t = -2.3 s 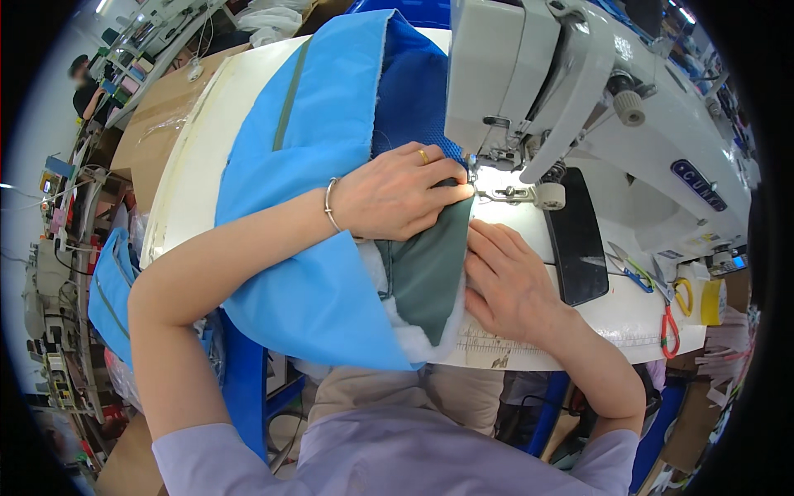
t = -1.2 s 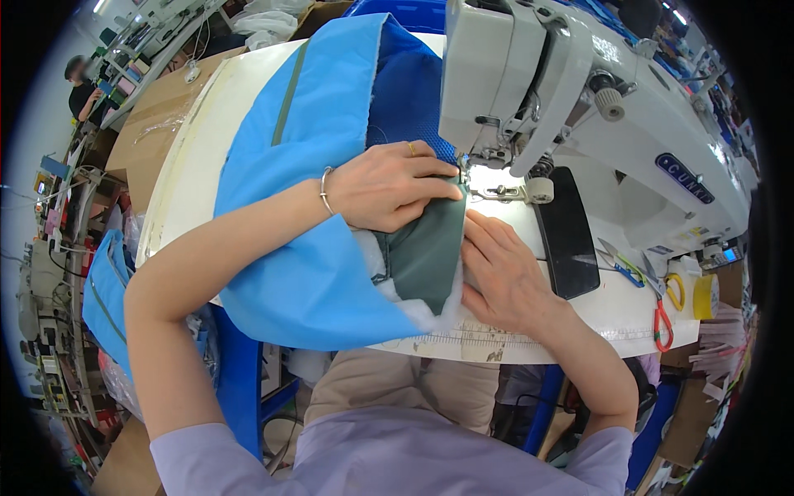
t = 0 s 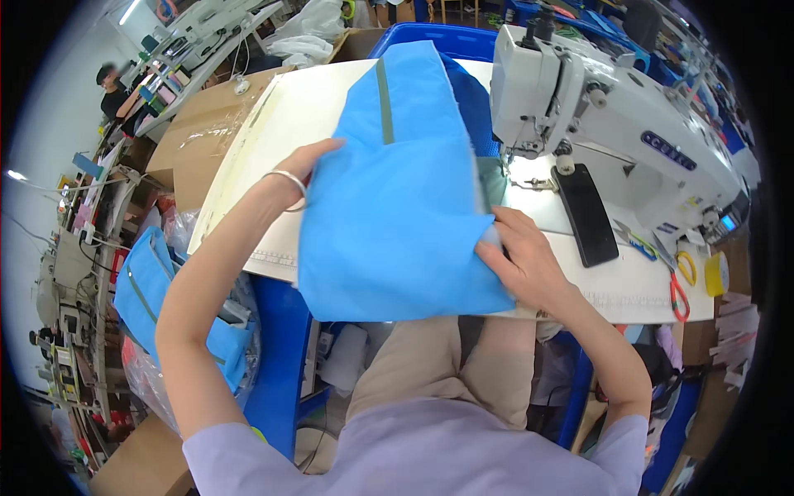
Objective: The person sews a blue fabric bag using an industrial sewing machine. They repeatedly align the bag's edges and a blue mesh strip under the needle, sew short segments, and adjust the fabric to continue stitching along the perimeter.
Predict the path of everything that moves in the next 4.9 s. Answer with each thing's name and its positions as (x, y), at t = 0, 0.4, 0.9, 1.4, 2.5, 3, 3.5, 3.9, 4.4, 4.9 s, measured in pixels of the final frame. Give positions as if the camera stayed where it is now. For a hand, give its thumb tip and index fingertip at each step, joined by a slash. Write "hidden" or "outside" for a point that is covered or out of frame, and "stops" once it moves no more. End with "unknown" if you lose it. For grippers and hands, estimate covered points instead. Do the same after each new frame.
blue fabric bag with green lining and mesh panels: (403, 192) (315, 274) (390, 234) (389, 222) (416, 247) (418, 245) (414, 224) (408, 243) (414, 225) (409, 219)
left hand: (342, 139)/(346, 149) (59, 235)/(78, 173) (260, 216)/(265, 162) (441, 147)/(435, 135) (470, 213)/(487, 224) (470, 205)/(485, 213) (461, 262)/(481, 277) (467, 221)/(475, 225) (467, 257)/(506, 272) (454, 226)/(499, 210)
right hand: (481, 249)/(487, 231) (406, 378)/(390, 309) (420, 399)/(407, 375) (417, 349)/(421, 332) (417, 403)/(422, 397) (421, 402)/(424, 397) (416, 400)/(424, 402) (418, 400)/(425, 401) (420, 401)/(426, 405) (424, 399)/(419, 402)

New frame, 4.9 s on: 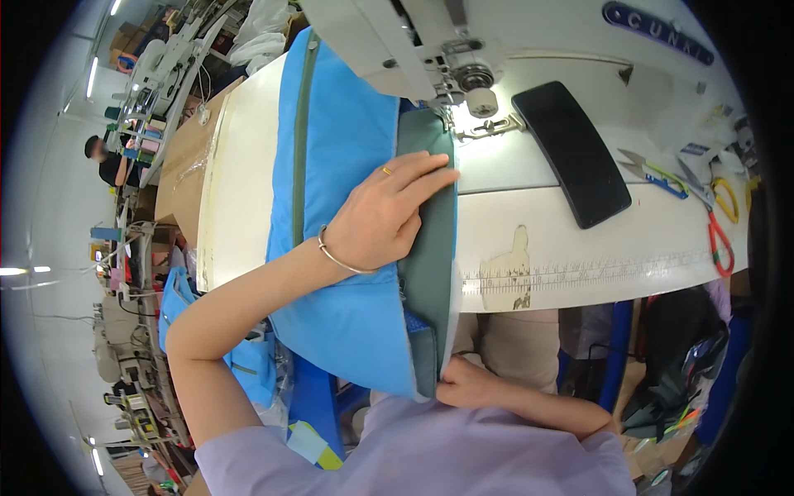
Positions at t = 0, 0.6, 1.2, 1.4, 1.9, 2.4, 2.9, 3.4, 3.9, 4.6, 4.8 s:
blue fabric bag with green lining and mesh panels: (360, 211) (361, 195) (368, 206) (372, 211) (370, 216) (370, 216) (370, 201) (360, 173) (357, 172) (327, 232) (323, 231)
left hand: (404, 208)/(452, 175) (420, 183)/(456, 161) (390, 279)/(416, 259) (452, 215)/(465, 213) (416, 277)/(429, 276) (443, 329)/(464, 326) (418, 258)/(452, 239) (417, 180)/(449, 170) (323, 101)/(326, 116) (237, 317)/(215, 293) (380, 325)/(412, 290)
right hand: (428, 387)/(426, 389) (432, 371)/(417, 358) (426, 362)/(426, 347) (432, 369)/(439, 364) (424, 383)/(429, 381) (430, 375)/(424, 380) (430, 371)/(424, 380) (432, 306)/(403, 354) (448, 286)/(406, 332) (390, 340)/(390, 335) (385, 363)/(389, 357)

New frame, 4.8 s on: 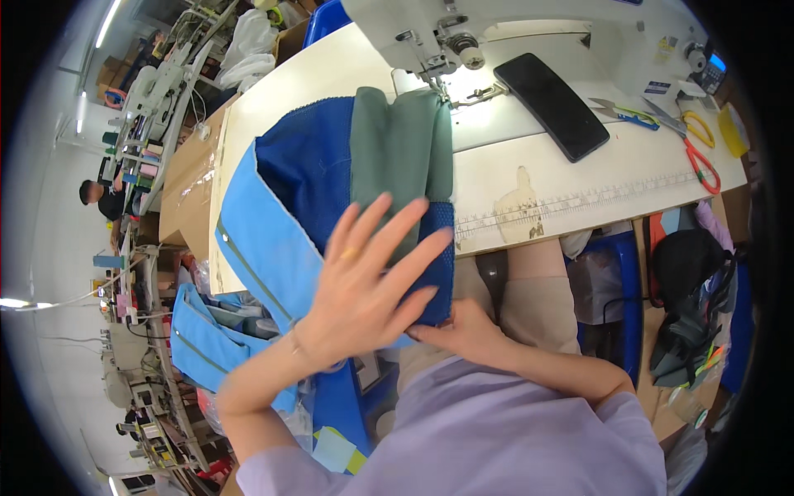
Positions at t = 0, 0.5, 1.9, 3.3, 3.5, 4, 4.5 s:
blue fabric bag with green lining and mesh panels: (337, 211) (347, 210) (347, 183) (293, 185) (272, 212) (279, 209) (248, 243)
left hand: (406, 282)/(433, 234) (339, 181)/(368, 136) (342, 163)/(367, 131) (289, 161)/(311, 138) (283, 194)/(296, 183) (354, 202)/(337, 160) (376, 259)/(393, 245)
right hand: (412, 332)/(414, 330) (444, 318)/(446, 301) unknown

